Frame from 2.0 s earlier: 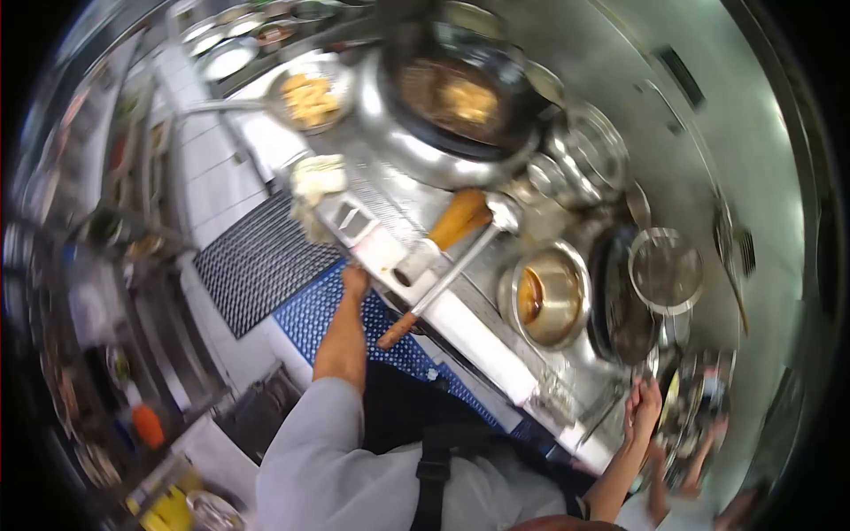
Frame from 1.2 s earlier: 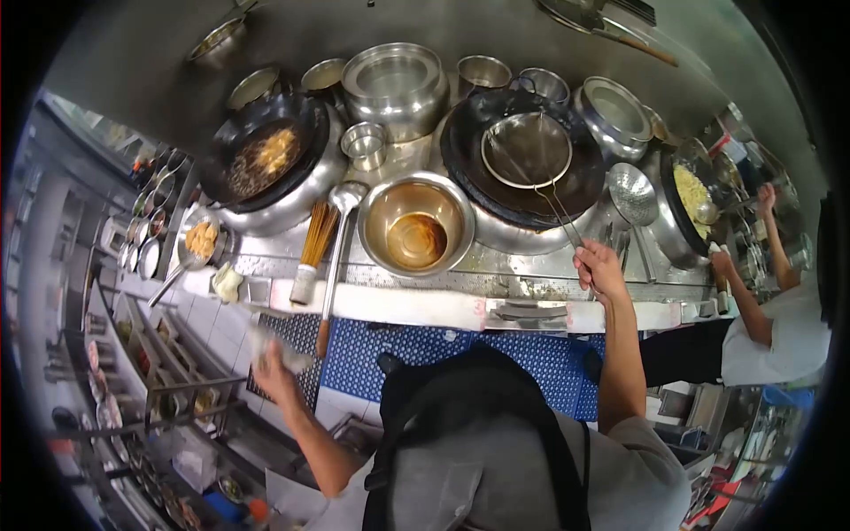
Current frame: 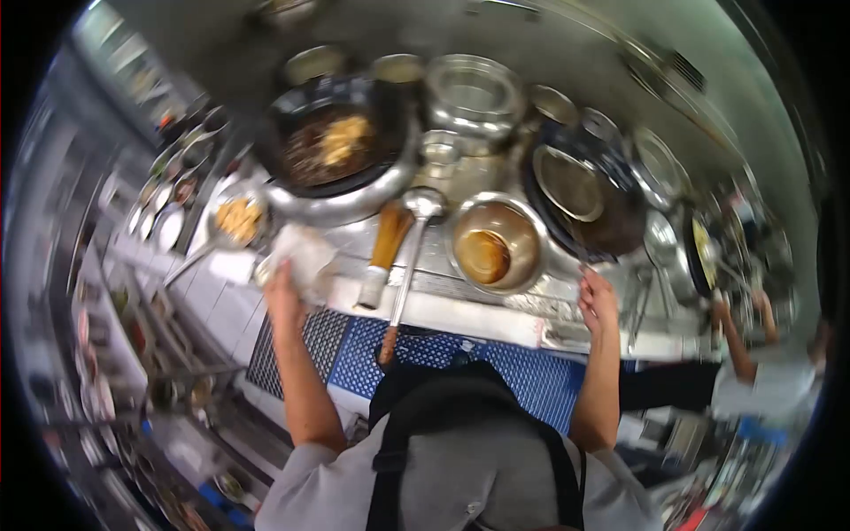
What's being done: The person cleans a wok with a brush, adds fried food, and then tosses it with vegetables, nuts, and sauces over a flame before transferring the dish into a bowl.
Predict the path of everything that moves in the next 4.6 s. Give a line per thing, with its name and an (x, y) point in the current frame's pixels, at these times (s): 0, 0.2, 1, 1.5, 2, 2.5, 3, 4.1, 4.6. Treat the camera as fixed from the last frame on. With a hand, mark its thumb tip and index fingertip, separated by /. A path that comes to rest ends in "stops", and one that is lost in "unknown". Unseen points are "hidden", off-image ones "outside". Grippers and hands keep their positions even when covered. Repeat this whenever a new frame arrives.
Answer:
black wok: (329, 133) (329, 133) (327, 134) (325, 136) (324, 136) (314, 131) (328, 138) (540, 139) (552, 132)
long steel ladle with wooden grip: (410, 263) (410, 263) (410, 263) (410, 263) (420, 178) (365, 74) (388, 80) (584, 115) (597, 122)
wire mesh strainer: (568, 186) (582, 183) (574, 167) (588, 198) stops
thin white cloth: (303, 259) (291, 267) (273, 189) (282, 193) (296, 197) (300, 200) (326, 211) (553, 221) (564, 212)
left hand: (286, 260)/(292, 253) (259, 256)/(277, 243) (265, 172)/(271, 171) (281, 177)/(284, 177) (295, 184)/(303, 185) (297, 186)/(305, 188) (313, 193)/(315, 194) (548, 197)/(548, 204) (565, 187)/(562, 196)
right hand: (589, 272)/(584, 274) (592, 267)/(588, 267) (562, 249)/(559, 250) (411, 335)/(416, 333) (400, 274)/(402, 268) (373, 100)/(376, 93) (415, 106)/(408, 94) (623, 178)/(615, 161) (627, 180)/(623, 169)

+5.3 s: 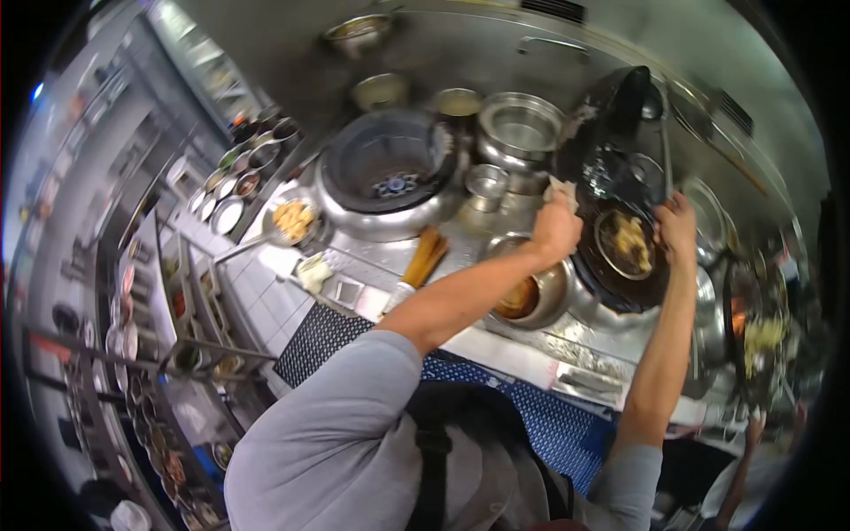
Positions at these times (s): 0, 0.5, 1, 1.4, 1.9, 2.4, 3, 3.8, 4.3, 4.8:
black wok: (608, 146) (407, 148) (372, 155) (380, 155) stops
long steel ladle with wooden grip: (665, 146) (513, 103) (515, 149) (504, 131) (423, 185) (533, 143) (478, 145) (462, 263) (459, 281) (459, 281)
thin white cloth: (560, 194) (386, 197) (340, 202) (340, 204) (306, 268) (317, 320) (332, 306) (348, 296) (432, 347) (569, 441)
left hand: (573, 220)/(560, 205) (379, 179)/(385, 179) (335, 191)/(340, 189) (330, 187)/(339, 192) (295, 253)/(300, 251) (308, 323)/(314, 319) (317, 304)/(324, 291) (335, 293)/(342, 279) (424, 347)/(441, 338) (527, 406)/(533, 402)
right hand: (657, 208)/(663, 192) (497, 146)/(504, 134) (501, 162)/(499, 162) (502, 138)/(497, 143) (422, 213)/(421, 211) (522, 172)/(523, 173) (492, 159)/(483, 163) (436, 346)/(458, 325) (444, 363)/(433, 352) (575, 441)/(575, 438)

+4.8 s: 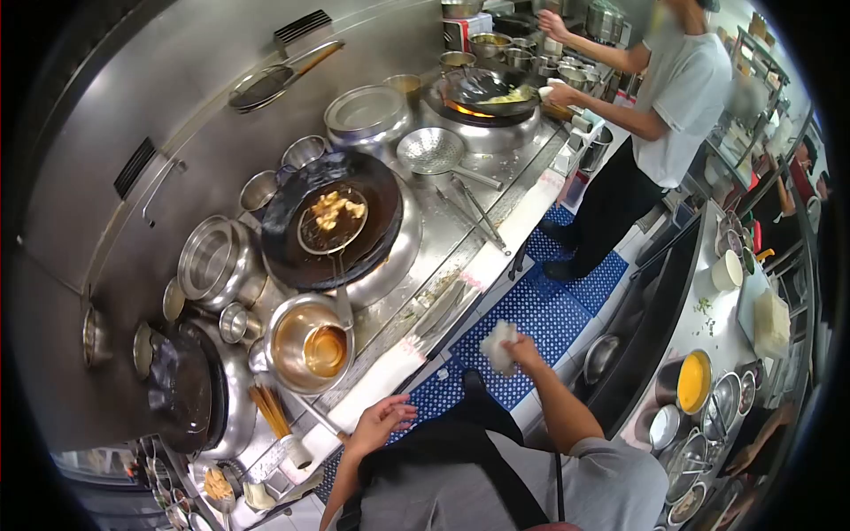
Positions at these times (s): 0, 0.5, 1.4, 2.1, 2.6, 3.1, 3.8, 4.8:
long steel ladle with wooden grip: (303, 401) (312, 419) (302, 393) (230, 442) stops
wire mesh strainer: (332, 222) (332, 222) (332, 222) (338, 218) (333, 245) (321, 253) stops
thin white cloth: (499, 346) (584, 175) hidden hidden hidden hidden hidden hidden
folded pale yellow towel: (259, 496) (259, 496) (259, 496) (259, 496) (259, 496) (259, 496) (248, 486) (208, 450)
bamboo wok brush: (279, 423) (279, 423) (279, 423) (279, 423) (279, 423) (279, 423) (182, 414) (185, 439)
left hand: (401, 409)/(407, 397) (387, 460)/(381, 466) (383, 433)/(387, 450) (314, 491)/(324, 492) (303, 517)/(310, 514) outside (251, 492)/(235, 485) (195, 441)/(198, 438)
right hand: (502, 342)/(500, 338) (584, 178)/(587, 175) (445, 288)/(429, 291) (388, 273)/(388, 247) (369, 315)/(359, 293) (317, 438)/(312, 428) (197, 451)/(185, 426) (184, 445)/(181, 433)

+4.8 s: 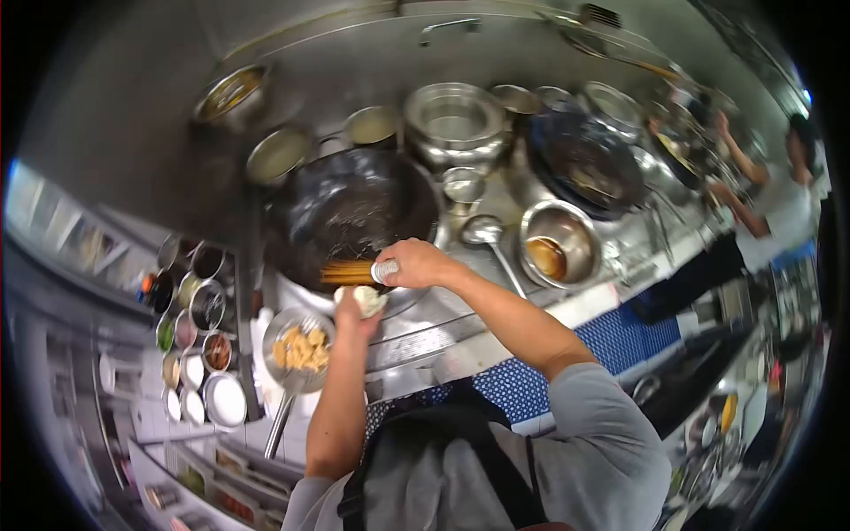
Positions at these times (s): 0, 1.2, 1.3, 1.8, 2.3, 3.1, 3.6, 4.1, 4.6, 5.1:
black wok: (352, 219) (343, 215) (346, 210) (365, 189) (342, 213) (342, 223) (339, 226) (339, 226) (351, 223) (354, 218)
folded pale yellow towel: (365, 300) (331, 310) (331, 305) (347, 290) (346, 310) (358, 299) (388, 369) (403, 370) (402, 380) (402, 380)
bamboo wok brush: (359, 272) (357, 265) (359, 257) (373, 240) (370, 240) (360, 198) (338, 276) (365, 256) (471, 294) (474, 301)
left hand: (354, 282)/(362, 280) (333, 306)/(322, 304) (334, 302)/(321, 299) (358, 291)/(336, 288) (347, 306)/(334, 301) (349, 294)/(349, 291) (385, 363)/(382, 357) (409, 379)/(386, 359) (374, 298)/(366, 304) (375, 299)/(366, 305)
right hand: (389, 277)/(385, 260) (386, 302)/(392, 279) (384, 297)/(391, 276) (393, 290)/(400, 268) (397, 263)/(401, 239) (376, 217)/(376, 201) (372, 296)/(355, 272) (395, 261)/(372, 243) (489, 327)/(498, 303) (530, 352)/(536, 352)

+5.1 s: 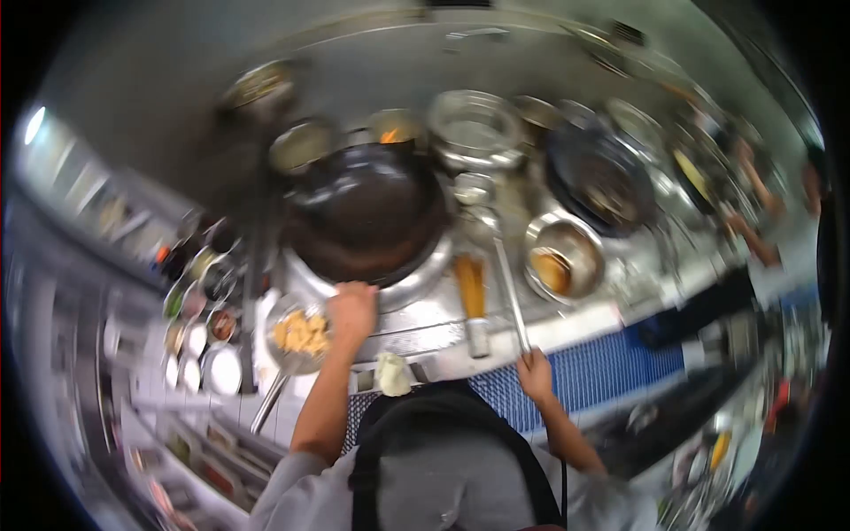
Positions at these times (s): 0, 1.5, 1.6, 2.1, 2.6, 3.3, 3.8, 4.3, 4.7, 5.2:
black wok: (365, 212) (388, 208) stops
long steel ladle with wooden grip: (505, 279) (251, 106) (252, 97) (264, 88) (377, 242) (390, 252) stops
small steel vegetable bowl: hidden hidden hidden hidden outside outside (640, 510) (207, 470) (177, 424) (169, 405)
left hand: (374, 290)/(366, 295) (251, 419)/(259, 417) (251, 416)/(257, 415) (261, 418)/(265, 413) (309, 383)/(317, 382) (512, 465)/(513, 463) (528, 464)/(531, 457) (283, 420)/(285, 420) (195, 439)/(200, 446) (198, 418)/(203, 426)
right hand: (522, 360)/(528, 361) (253, 166)/(253, 150) (251, 136)/(251, 132) (253, 110)/(252, 116) (394, 309)/(389, 292) outside (628, 530)/(632, 526) (359, 397)/(358, 398) (196, 335)/(198, 325) (202, 310)/(206, 311)

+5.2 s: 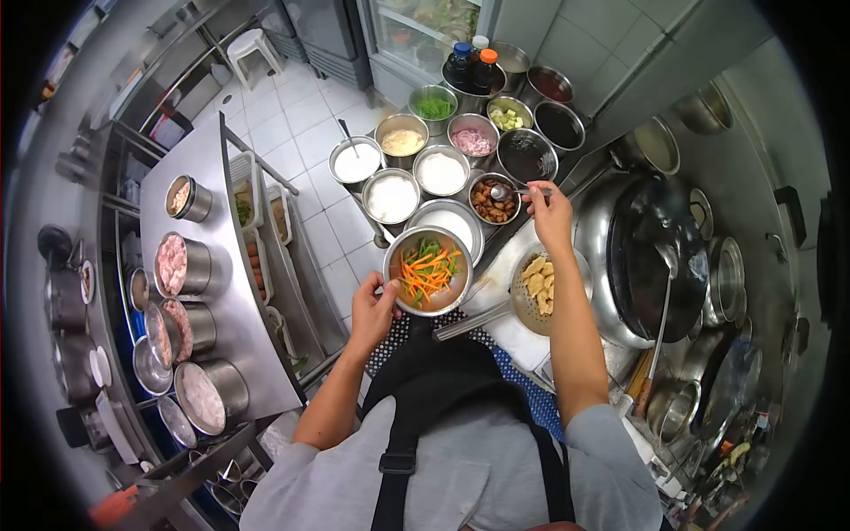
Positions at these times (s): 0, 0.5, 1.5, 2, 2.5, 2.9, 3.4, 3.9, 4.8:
long steel ladle with wooden grip: (661, 325) (661, 325) (661, 325) (661, 325) (661, 325) (661, 325) (661, 325) (661, 325) (653, 353)
small steel vegetable bowl: (428, 271) (430, 228) (404, 164) (429, 156) (378, 130) (383, 97) (405, 84) (445, 77) (702, 337)
left hand: (396, 280)/(391, 292) (404, 243)/(402, 255) (389, 197)/(387, 207) (420, 196)/(415, 206) (370, 188)/(369, 195) (387, 160)/(385, 169) (412, 138)/(410, 148) (450, 117)/(448, 126) (649, 288)/(652, 281)
right hand: (533, 187)/(529, 188) (522, 205)/(516, 202) (519, 196)/(513, 194) (528, 186)/(523, 184) (504, 117)/(502, 112) (503, 125)/(502, 119) (502, 127)/(501, 122) (486, 107)/(485, 94) (630, 393)/(638, 380)

